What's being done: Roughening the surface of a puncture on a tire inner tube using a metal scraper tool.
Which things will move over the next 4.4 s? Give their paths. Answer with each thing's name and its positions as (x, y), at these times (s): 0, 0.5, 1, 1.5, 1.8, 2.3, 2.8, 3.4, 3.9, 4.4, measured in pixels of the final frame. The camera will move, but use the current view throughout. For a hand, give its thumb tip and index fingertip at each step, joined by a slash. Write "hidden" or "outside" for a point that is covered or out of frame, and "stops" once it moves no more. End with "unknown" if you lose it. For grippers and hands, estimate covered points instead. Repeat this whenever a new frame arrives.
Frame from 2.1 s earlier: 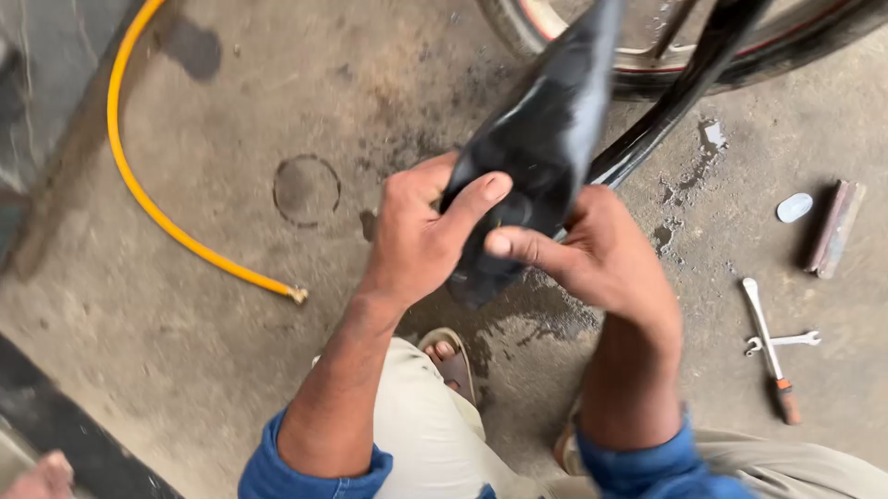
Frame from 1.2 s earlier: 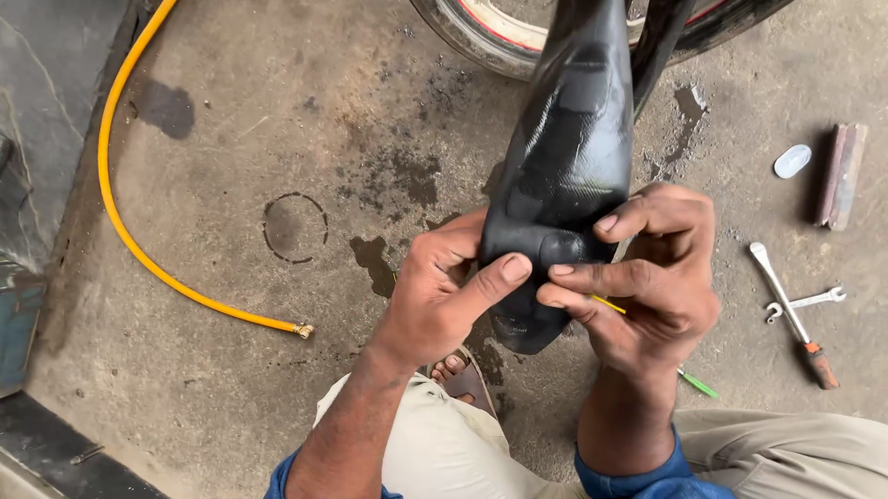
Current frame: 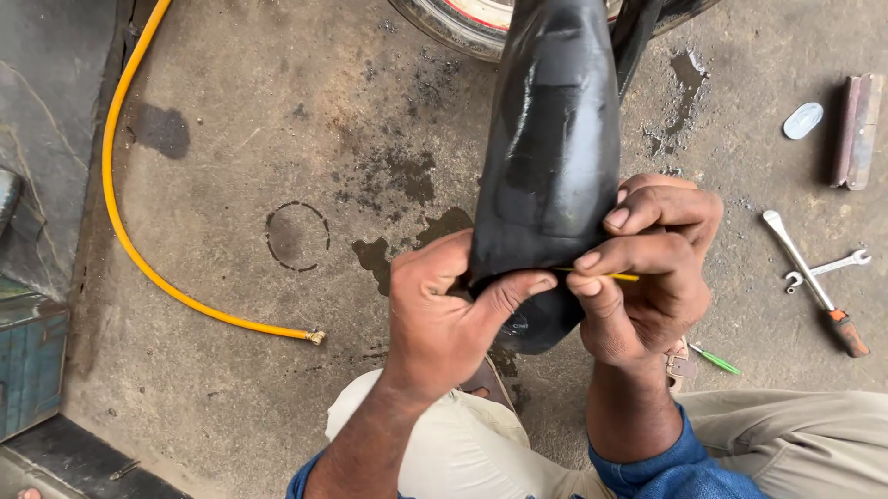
black rubber inner tube: (547, 194) (530, 189) (559, 185) (607, 190) (610, 187) (575, 176) (602, 188) (587, 185) (548, 180) (548, 178)
thin yellow stick: (605, 274) (645, 159) hidden hidden hidden hidden hidden hidden (753, 244) (753, 244)
left hand: (547, 274)/(539, 247) (520, 260)/(519, 237) (498, 239)/(499, 203) (568, 196)/(667, 159) (571, 315)/(694, 134) (561, 212)/(582, 185) (587, 212)/(594, 200) (566, 219)/(598, 167) (541, 202)/(555, 168) (540, 200)/(559, 167)
right hand: (560, 278)/(582, 258) (648, 182)/(643, 148) (592, 245)/(557, 229) (632, 247)/(595, 249) (598, 242)/(578, 229) (772, 197)/(681, 216) outside (734, 223)/(741, 224) (849, 249)/(865, 236) (870, 153)/(870, 156)

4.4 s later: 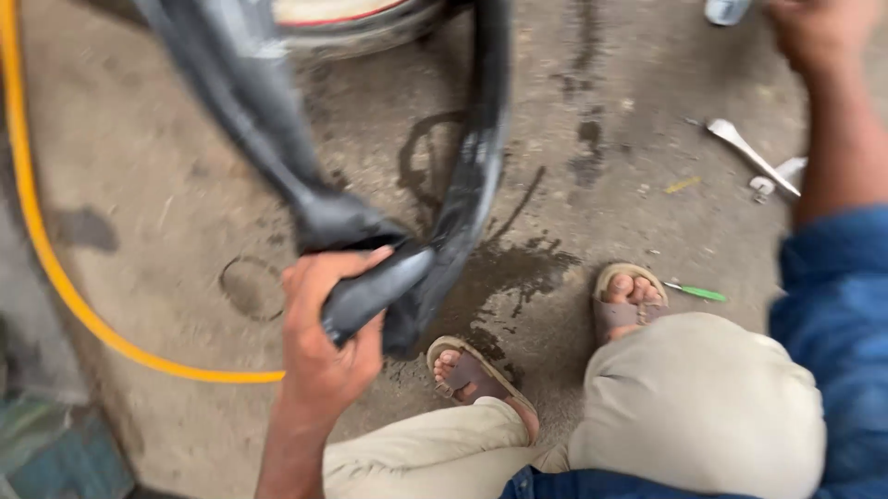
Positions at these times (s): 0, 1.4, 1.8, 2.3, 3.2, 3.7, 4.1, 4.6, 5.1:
black rubber inner tube: (372, 270) (315, 355) (293, 315) (300, 324) (285, 316) (297, 316) (286, 306) (302, 303) (332, 341)
flat brown metal scraper: hidden (453, 248) (451, 243) (433, 139) (525, 250) (430, 209) (480, 176) (455, 214) (546, 308)
left hand: (376, 294)/(376, 257) (355, 378)/(344, 353) (337, 331)/(330, 311) (349, 347)/(339, 329) (331, 341)/(327, 310) (336, 348)/(324, 324) (326, 338)/(323, 309) (348, 340)/(342, 311) (357, 359)/(349, 341)
right hand: (804, 11)/(806, 12) (129, 355)/(85, 250) (195, 285)/(177, 230) (102, 138)/(158, 137) (19, 16)/(137, 68) (38, 415)/(150, 405) (165, 156)/(209, 137) (43, 239)/(124, 210) (124, 306)/(163, 240)

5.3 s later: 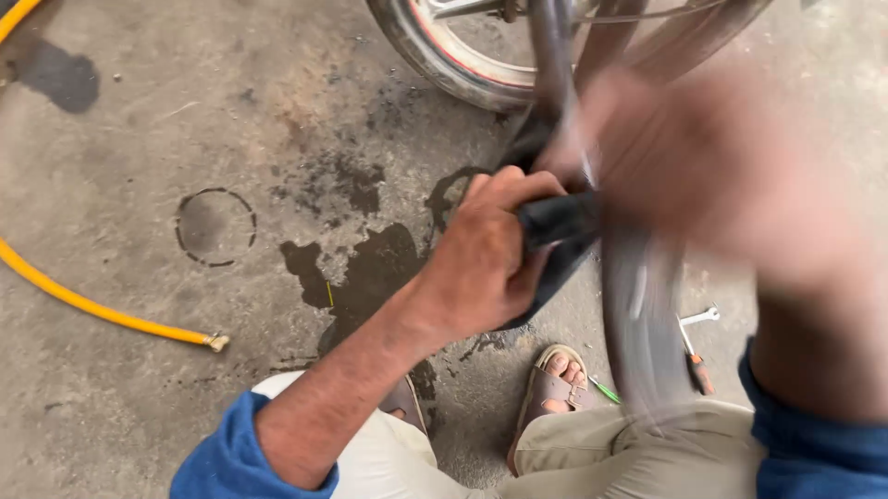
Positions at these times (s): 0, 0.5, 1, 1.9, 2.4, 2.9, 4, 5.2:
black rubber inner tube: (555, 215) (551, 198) (562, 197) (547, 198) (530, 214) (535, 243) (547, 224) (515, 220)
flat brown metal scraper: (641, 291) (628, 249) (657, 181) (617, 229) (600, 269) (624, 308) (660, 265) (614, 276)
left hand: (544, 244)/(572, 221) (554, 237)/(569, 215) (557, 236)/(567, 221) (551, 233)/(563, 204) (543, 238)/(553, 204) (549, 256)/(562, 224) (547, 273)/(560, 200) (537, 239)/(542, 222)
right hand: (566, 149)/(543, 124) (605, 125)/(582, 105) (659, 53)/(674, 57) (641, 61)/(635, 68) (611, 66)/(624, 79) (585, 123)/(564, 117) (624, 110)/(607, 185) (577, 117)/(559, 119)

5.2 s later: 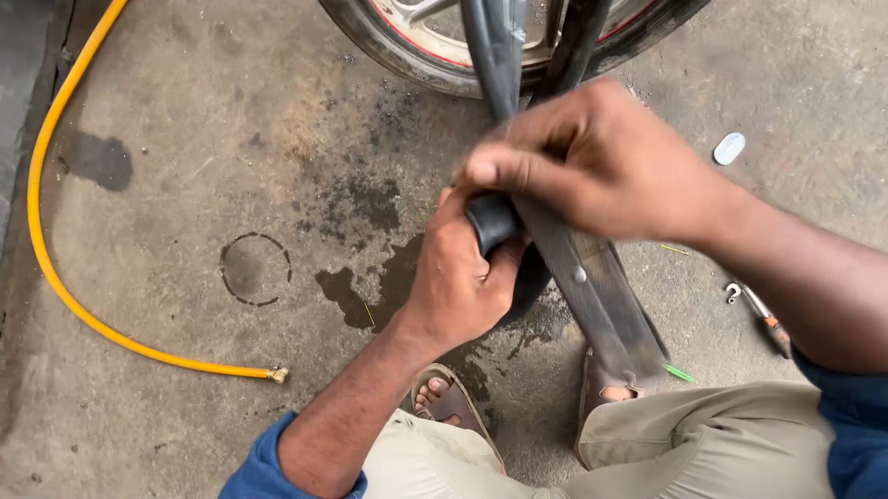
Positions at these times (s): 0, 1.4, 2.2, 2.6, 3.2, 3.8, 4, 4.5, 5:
black rubber inner tube: (494, 219) (532, 230) (522, 204) (532, 199) (474, 154) (486, 158) (503, 165) (550, 204) (559, 199)
flat brown metal scraper: (586, 277) (690, 253) (681, 277) (637, 271) (633, 244) (637, 241) (628, 229) (637, 263) (622, 265)
left hand: (522, 235)/(523, 217) (546, 261)/(550, 238) (569, 316)/(552, 292) (561, 283)/(551, 269) (494, 198)/(477, 183) (511, 212)/(489, 193) (529, 234)/(476, 206) (579, 256)/(583, 158) (608, 269)/(592, 153)
right hand: (508, 110)/(504, 109) (625, 86)/(611, 84) (576, 172)/(588, 219) (593, 146)/(567, 185) (571, 194)/(561, 203) (590, 162)/(577, 189) (594, 145)/(587, 172) (594, 146)/(562, 159) (589, 138)/(563, 142)

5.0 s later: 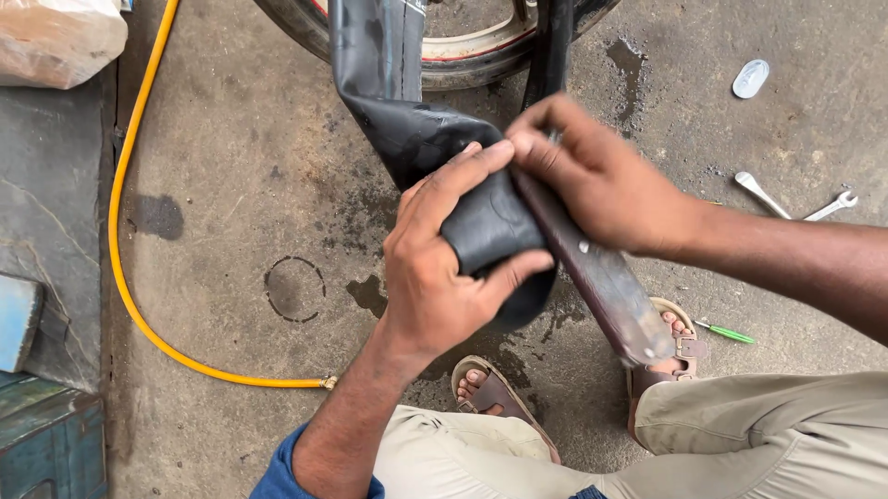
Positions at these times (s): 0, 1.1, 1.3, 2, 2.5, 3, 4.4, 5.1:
black rubber inner tube: (486, 208) (475, 209) (477, 210) (474, 193) (487, 198) (476, 204) (480, 201) (499, 204)
flat brown metal scraper: (590, 256) (567, 258) (582, 256) (530, 176) (538, 171) (542, 247) (530, 225) (571, 228)
left hand: (553, 268)/(503, 160) (523, 232)/(517, 187) (525, 237)/(518, 190) (508, 208)/(500, 197) (510, 220)/(514, 204) (505, 222)/(516, 208) (505, 223)/(509, 209) (516, 231)/(521, 217)
right hand: (528, 137)/(514, 142) (506, 141)/(491, 148) (507, 133)/(489, 151) (470, 48)/(467, 63) outside/(489, 41) (490, 40)/(501, 66) (432, 57)/(450, 85) (512, 3)/(522, 38)

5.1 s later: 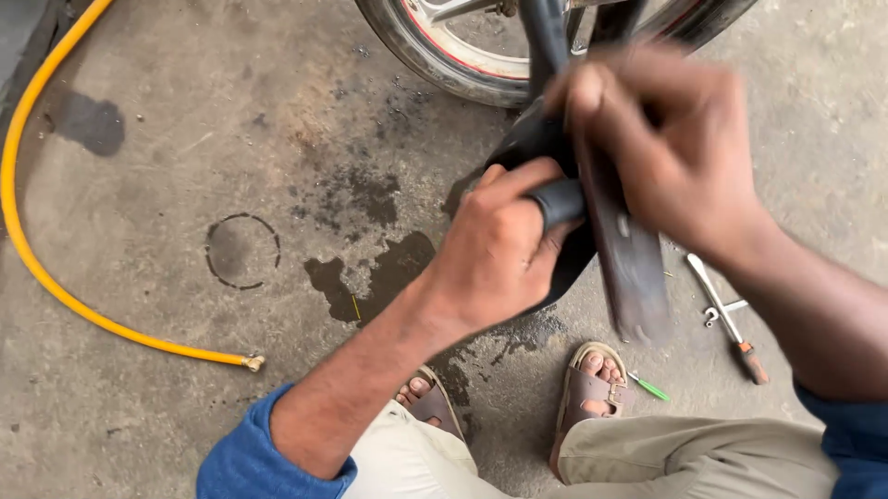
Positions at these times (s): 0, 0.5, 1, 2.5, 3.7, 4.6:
black rubber inner tube: (555, 198) (561, 203) (565, 200) (534, 189) (538, 190) (525, 203)
flat brown metal scraper: (622, 229) (647, 126) hidden (622, 124) (609, 184) (640, 237)
left hand: (565, 226)/(575, 213) (574, 230)/(584, 219) (589, 229)/(589, 215) (550, 213)/(561, 194) (551, 213)/(560, 202) (540, 218)/(550, 209)
right hand: (626, 25)/(618, 57) (680, 5)/(670, 40) unknown

